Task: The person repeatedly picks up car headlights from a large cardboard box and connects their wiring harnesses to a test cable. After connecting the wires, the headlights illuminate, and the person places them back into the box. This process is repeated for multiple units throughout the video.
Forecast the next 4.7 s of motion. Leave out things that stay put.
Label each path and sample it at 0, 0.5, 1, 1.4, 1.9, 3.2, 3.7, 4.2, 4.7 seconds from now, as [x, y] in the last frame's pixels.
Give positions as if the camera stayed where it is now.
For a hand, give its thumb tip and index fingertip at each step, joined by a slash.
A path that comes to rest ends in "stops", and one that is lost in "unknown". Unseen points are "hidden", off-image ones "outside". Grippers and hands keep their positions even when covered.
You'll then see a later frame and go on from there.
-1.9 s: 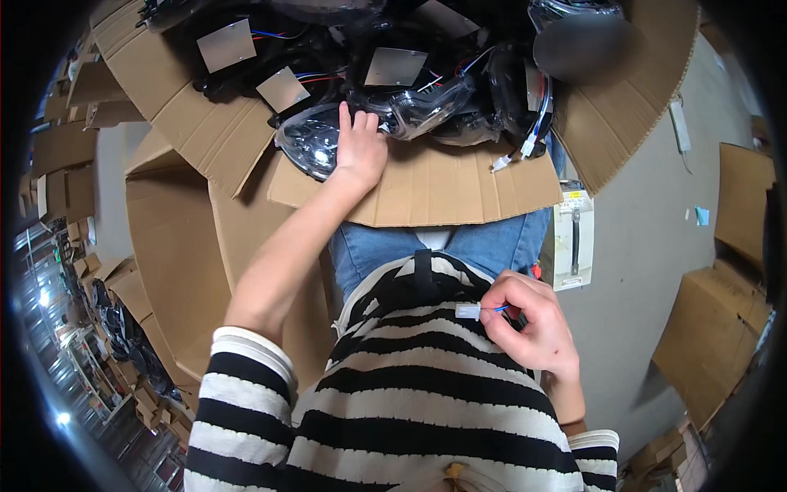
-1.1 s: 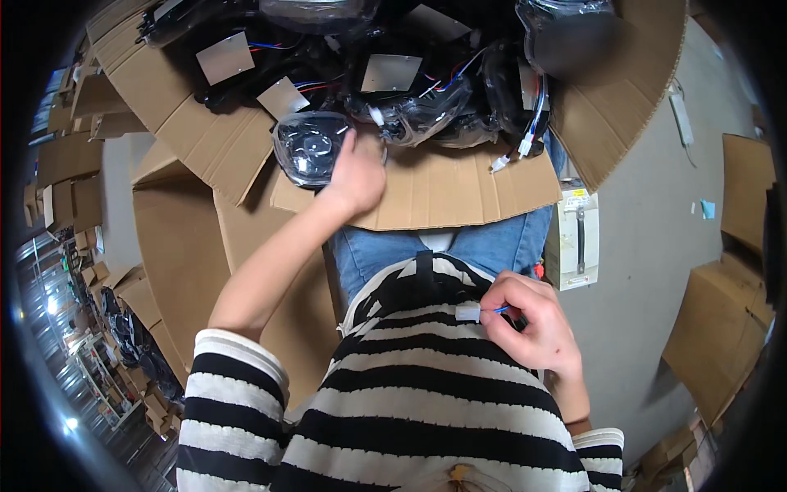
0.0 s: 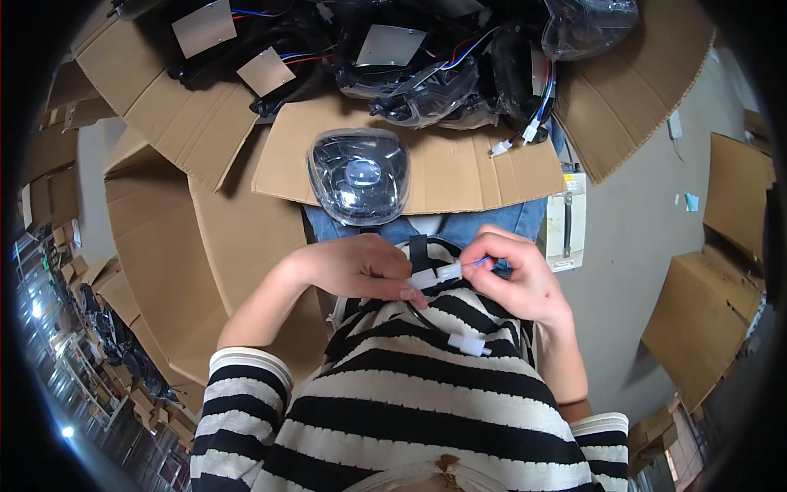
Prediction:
test cable with white connector: [450, 272] [444, 264] [506, 312] [491, 300] [508, 282] [473, 279] [472, 268] [440, 291] [374, 316]
black headlight with clear lens: [359, 176] [362, 177] [365, 166] [364, 164] [353, 158] hidden hidden hidden hidden
black headlight with clear lens: hidden hidden hidden hidden hidden [298, 68] [344, 151] [307, 170] [321, 195]
left hand: [410, 292]/[414, 299] [415, 285]/[420, 294] [411, 285]/[425, 276] [407, 272]/[421, 257] [364, 267]/[367, 252] [303, 66]/[294, 66] [290, 100]/[310, 91] [243, 244]/[256, 248] [341, 277]/[343, 229]
right hand: [469, 271]/[469, 267] [467, 269]/[468, 265] [519, 312]/[519, 310] [500, 305]/[499, 306] [519, 286]/[512, 292] [488, 287]/[487, 287] [490, 272]/[489, 276] [458, 295]/[460, 293] [396, 317]/[395, 312]

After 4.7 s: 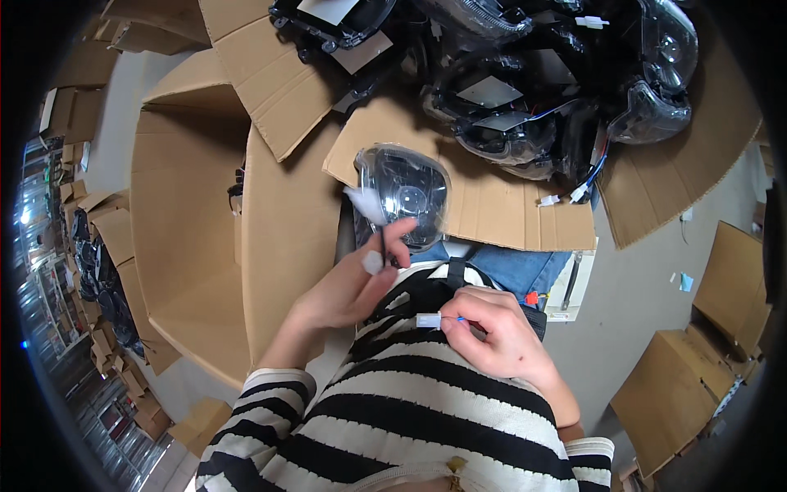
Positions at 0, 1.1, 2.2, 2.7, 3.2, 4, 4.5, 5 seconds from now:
test cable with white connector: [429, 321] [455, 309] [507, 293] [501, 290] [548, 294] [512, 300] [516, 293] [517, 293]
black headlight with clear lens: [402, 197] [422, 190] [427, 173] [428, 167] [224, 217] hidden hidden hidden
black headlight with clear lens: [507, 135] [507, 135] [507, 135] [507, 135] [507, 135] [507, 135] [497, 179] [466, 136]
left hand: [401, 278]/[413, 234] [438, 329]/[422, 345] [417, 272]/[425, 269] [429, 284]/[437, 278] [62, 253]/[70, 236] [477, 161]/[476, 124] [482, 210]/[480, 189] [480, 123]/[478, 91]
right hand: [451, 325]/[450, 321] [476, 310]/[478, 305] [527, 299]/[528, 299] [519, 298]/[521, 296] [556, 301]/[553, 303] [528, 309]/[527, 307] [529, 302]/[530, 302] [531, 303]/[530, 301]

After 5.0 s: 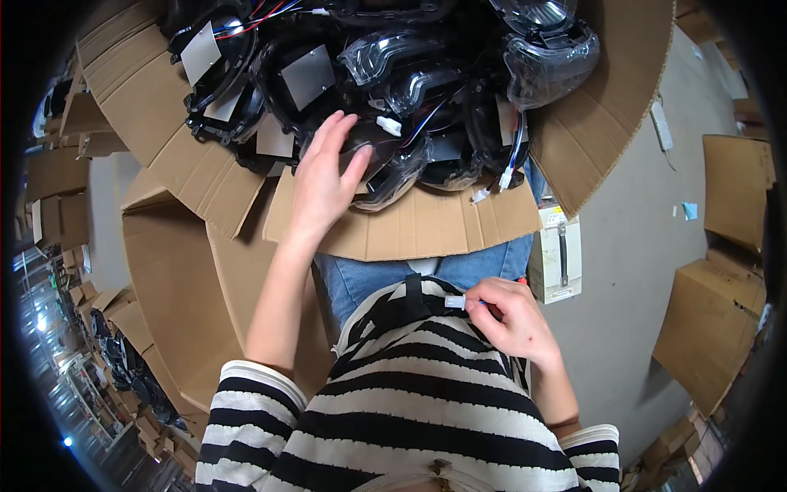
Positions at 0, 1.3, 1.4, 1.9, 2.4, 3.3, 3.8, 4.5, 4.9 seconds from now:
test cable with white connector: [455, 301] [463, 313] [467, 319] [445, 351] [448, 337] [494, 298] [480, 316] [485, 330] [490, 337]
black headlight with clear lens: [363, 141] [417, 263] [413, 272] [384, 231] [382, 238] [390, 230] [415, 223] [385, 228] [391, 228]
left hand: [371, 155]/[360, 125] [408, 256]/[419, 227] [383, 246]/[406, 219] [417, 280]/[440, 215] [407, 297]/[439, 255] [406, 257]/[428, 222] [389, 273]/[404, 262] [384, 291]/[397, 289] [381, 292]/[390, 296]
right hand: [472, 308]/[472, 306] [482, 315]/[482, 313] [485, 321]/[485, 318] [467, 353]/[469, 347] [463, 342]/[463, 335] [505, 307]/[502, 310] [495, 329]/[487, 312] [499, 331]/[502, 325] [507, 336]/[511, 332]

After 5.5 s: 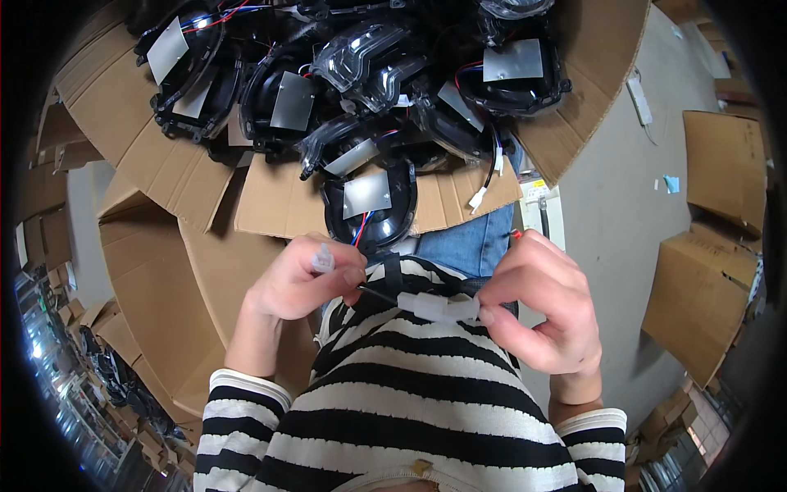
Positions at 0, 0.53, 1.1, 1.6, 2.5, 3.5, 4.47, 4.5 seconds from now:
test cable with white connector: [464, 310] [518, 281] [447, 320] [437, 326] [422, 313] [411, 343] [460, 323] [465, 327]
black headlight with clear lens: [369, 199] [346, 233] [184, 261] hidden hidden hidden hidden hidden
black headlight with clear lens: [344, 146] [344, 146] [344, 146] [342, 147] [315, 215] [311, 226] [322, 225] [322, 225]
left hand: [354, 270]/[349, 288] [217, 311]/[235, 313] [166, 258]/[172, 256] [389, 169]/[385, 144] [314, 281]/[309, 266] [363, 315]/[367, 256] [366, 306]/[377, 290] [369, 311]/[382, 295]
right hand: [489, 309]/[495, 303] [533, 285]/[536, 279] [465, 319]/[471, 317] [457, 325]/[462, 322] [442, 312]/[446, 309] [425, 339]/[429, 332] [471, 324]/[478, 321] [474, 328]/[481, 323]

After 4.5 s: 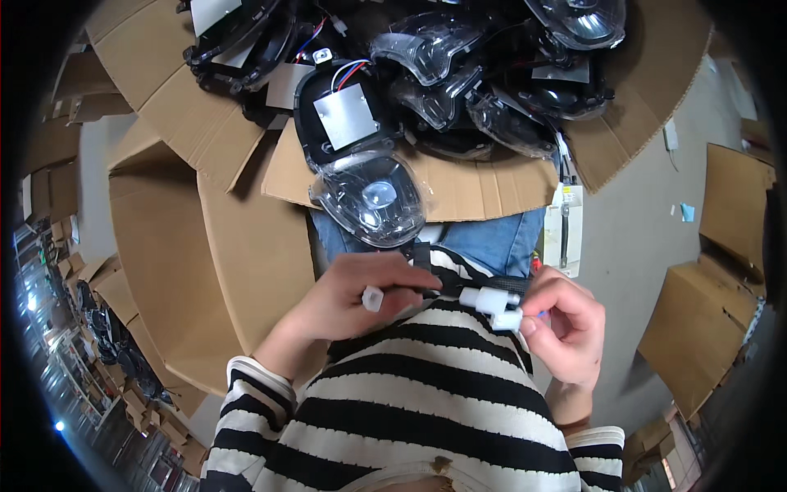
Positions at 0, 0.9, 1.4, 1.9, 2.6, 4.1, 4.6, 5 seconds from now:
test cable with white connector: [505, 321] [495, 312] [547, 295] [469, 311] [449, 296] [494, 304] [514, 309] [506, 295]
black headlight with clear lens: [371, 198] [379, 201] [280, 227] [205, 222] hidden hidden hidden hidden
black headlight with clear lens: [346, 117] [346, 117] [346, 117] [346, 117] [356, 127] [407, 190] [411, 183] [410, 180]
left hand: [407, 294]/[423, 279] [405, 308]/[425, 294] [101, 346]/[101, 319] [195, 233]/[198, 232] [348, 91]/[336, 82] [441, 303]/[467, 277] [461, 298]/[482, 288] [463, 289]/[480, 277]
right hand: [514, 322]/[523, 318] [504, 319]/[512, 319] [555, 301]/[555, 295] [486, 314]/[490, 310] [464, 302]/[469, 297] [507, 308]/[510, 302] [526, 309]/[527, 303] [518, 299]/[524, 299]

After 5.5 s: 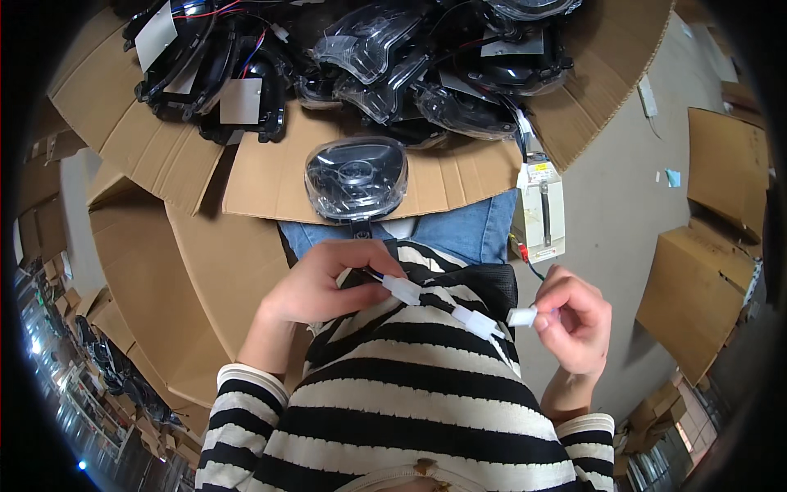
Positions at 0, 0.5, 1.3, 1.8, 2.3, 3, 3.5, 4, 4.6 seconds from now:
test cable with white connector: [521, 317] [494, 332] [481, 306] [444, 296] [431, 304] [431, 305] [422, 323] [407, 297] [409, 288]
black headlight with clear lens: [357, 178] [356, 173] [149, 325] [170, 247] [170, 247] [170, 247] [170, 247] hidden hidden
black headlight with clear lens: [166, 41] [166, 41] [166, 41] [166, 41] [186, 33] [332, 183] [361, 188] [362, 180] [359, 177]
left hand: [383, 294]/[400, 278] [377, 296]/[385, 283] [60, 352]/[61, 349] [120, 210]/[113, 204] [189, 6]/[194, 2] [322, 272]/[319, 267] [377, 278]/[389, 239] [384, 264]/[381, 225] [395, 262]/[400, 228]
right hand: [530, 316]/[535, 312] [503, 331]/[510, 327] [494, 309]/[497, 306] [459, 298]/[463, 295] [449, 307]/[451, 302] [449, 305]/[450, 300] [439, 323]/[443, 317] [424, 302]/[434, 301] [430, 293]/[439, 294]

